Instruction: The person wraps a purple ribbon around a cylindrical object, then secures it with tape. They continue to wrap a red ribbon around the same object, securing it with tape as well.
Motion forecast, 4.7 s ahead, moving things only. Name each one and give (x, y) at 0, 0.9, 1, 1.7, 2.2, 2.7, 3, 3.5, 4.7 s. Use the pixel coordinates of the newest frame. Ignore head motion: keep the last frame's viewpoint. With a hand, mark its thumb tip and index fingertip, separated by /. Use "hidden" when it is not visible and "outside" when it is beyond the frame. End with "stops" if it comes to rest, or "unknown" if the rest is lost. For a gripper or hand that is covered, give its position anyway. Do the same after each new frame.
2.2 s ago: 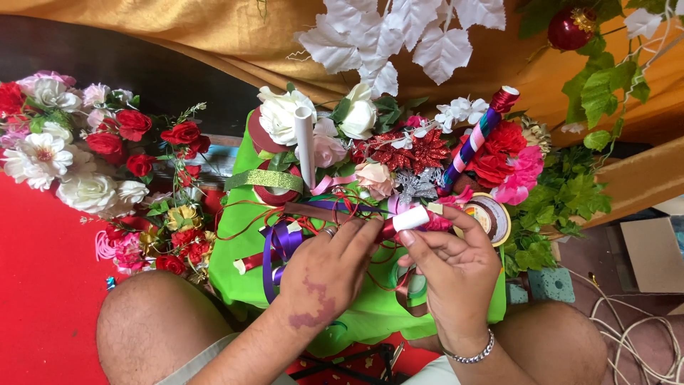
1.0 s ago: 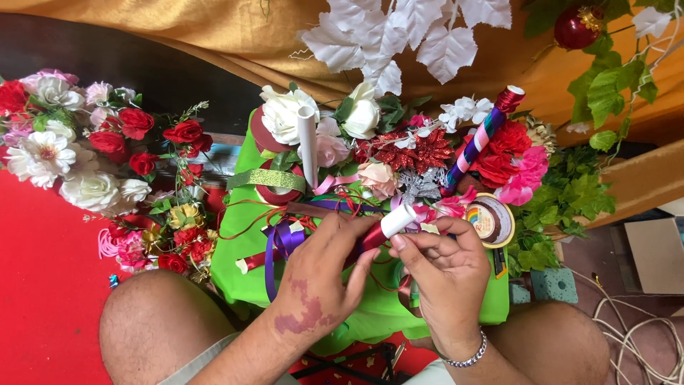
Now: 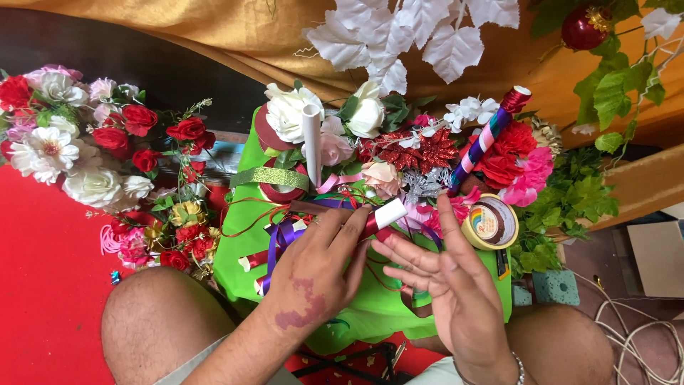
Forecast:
red and purple ribbon-wrapped tube: (363, 230) (355, 257) (354, 259) (324, 255) (324, 253) (321, 255) (320, 257) (322, 256) (327, 253)
small piece of masking tape: (442, 192) (433, 187) (432, 185) (411, 207) (409, 244) (385, 244) (384, 245) (382, 243) hidden
left hand: (366, 241)/(368, 207) (378, 266)/(382, 250) (377, 270)/(384, 249) (373, 265)/(353, 260) (372, 255)/(358, 248) (372, 254)/(356, 252) (374, 255)/(356, 253) (373, 253)/(356, 254) (373, 251)/(360, 241)
right hand: (447, 256)/(444, 197) (388, 268)/(428, 187) (391, 267)/(427, 187) (400, 260)/(414, 210) (418, 243)/(412, 243) (391, 252)/(388, 253) (391, 251)/(388, 253) (387, 250)/(385, 249) (383, 244)/(385, 244)

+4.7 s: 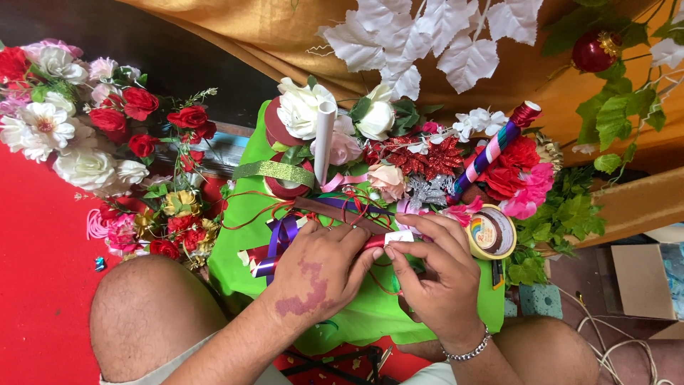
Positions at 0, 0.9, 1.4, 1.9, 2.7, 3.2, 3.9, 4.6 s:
right hand: (389, 247)/(392, 247) (393, 244)/(404, 243) (393, 248)/(399, 225) (393, 252)/(397, 231) (397, 241)/(389, 242) (393, 257)/(389, 227) (393, 248)/(389, 236) (388, 257)/(386, 246)

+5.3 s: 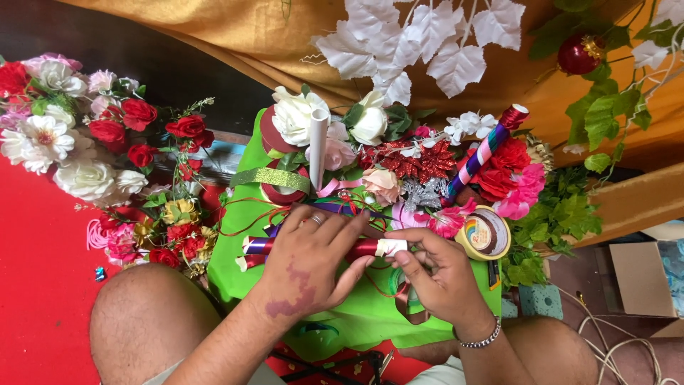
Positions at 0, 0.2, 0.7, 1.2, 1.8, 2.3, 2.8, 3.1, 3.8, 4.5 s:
red and purple ribbon-wrapped tube: (325, 247) (335, 216) (395, 172) (381, 180) (351, 192) (337, 192) (316, 199) (312, 207) (293, 227) (378, 266)
left hand: (374, 259)/(367, 214) (367, 275)/(365, 232) (374, 251)/(377, 223) (372, 254)/(368, 227) (365, 250)/(366, 232) (341, 231)/(340, 202) (352, 240)/(351, 194) (345, 240)/(350, 187) (329, 255)/(354, 189) (383, 290)/(383, 282)
right hand: (397, 256)/(388, 237) (411, 240)/(401, 225) (384, 270)/(374, 233) (383, 268)/(359, 237) (387, 270)/(358, 243) (367, 274)/(370, 253) (368, 277)/(389, 261) (372, 278)/(396, 255) (356, 280)/(370, 264) (434, 281)/(436, 228)

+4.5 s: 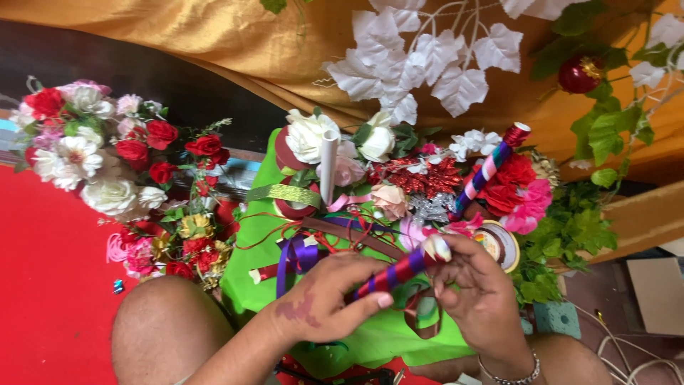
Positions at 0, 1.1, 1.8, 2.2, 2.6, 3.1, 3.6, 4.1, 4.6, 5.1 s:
red and purple ribbon-wrapped tube: (385, 278) (399, 296) (399, 295) (399, 293) (394, 292) (333, 273) (322, 271) (334, 276) (370, 266) (350, 270)
cream masking tape roll: (494, 246) (494, 246) (494, 246) (494, 246) (494, 246) (494, 246) (494, 246) (494, 246) (499, 255) (526, 279)
left hand: (389, 300)/(390, 293) (385, 296)/(400, 304) (390, 295)/(396, 320) (393, 295)/(392, 318) (387, 295)/(405, 312) (343, 265)/(356, 254) (345, 263)/(354, 259) (360, 265)/(370, 244) (382, 274)/(378, 248) (388, 282)/(381, 261)
right hand: (440, 292)/(442, 241) (398, 337)/(408, 273) (412, 303)/(408, 279) (409, 305)/(407, 278) (419, 302)/(409, 274) (497, 268)/(498, 244) (438, 281)/(437, 273) (491, 279)/(495, 258) (487, 278)/(489, 265) (515, 302)/(519, 292)

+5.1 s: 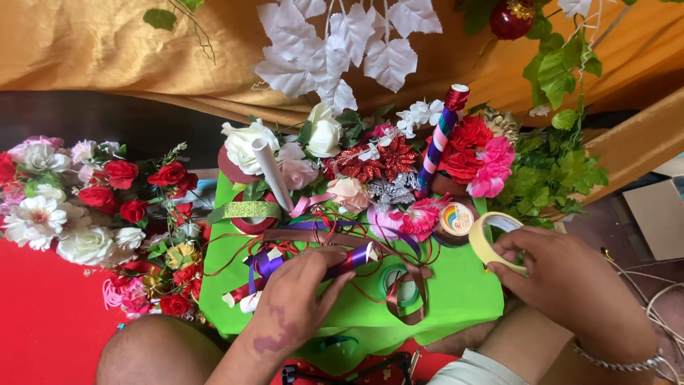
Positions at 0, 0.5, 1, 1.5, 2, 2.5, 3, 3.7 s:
cream masking tape roll: (499, 243) (492, 238) (470, 221) (467, 223) (466, 225) (463, 216) (455, 212) (456, 213)
left hand: (354, 279)/(341, 260) (361, 276)/(353, 266) (351, 274)/(343, 277) (354, 275)/(344, 261) (355, 276)/(344, 258) (352, 276)/(348, 255) (354, 280)/(344, 258) (361, 286)/(351, 255)
right hand: (495, 267)/(499, 256) (490, 267)/(492, 259) (469, 247)/(472, 231) (455, 249)/(461, 232) (451, 251)/(459, 239) (458, 243)/(462, 232) (449, 241)/(446, 219) (388, 302)/(378, 238)

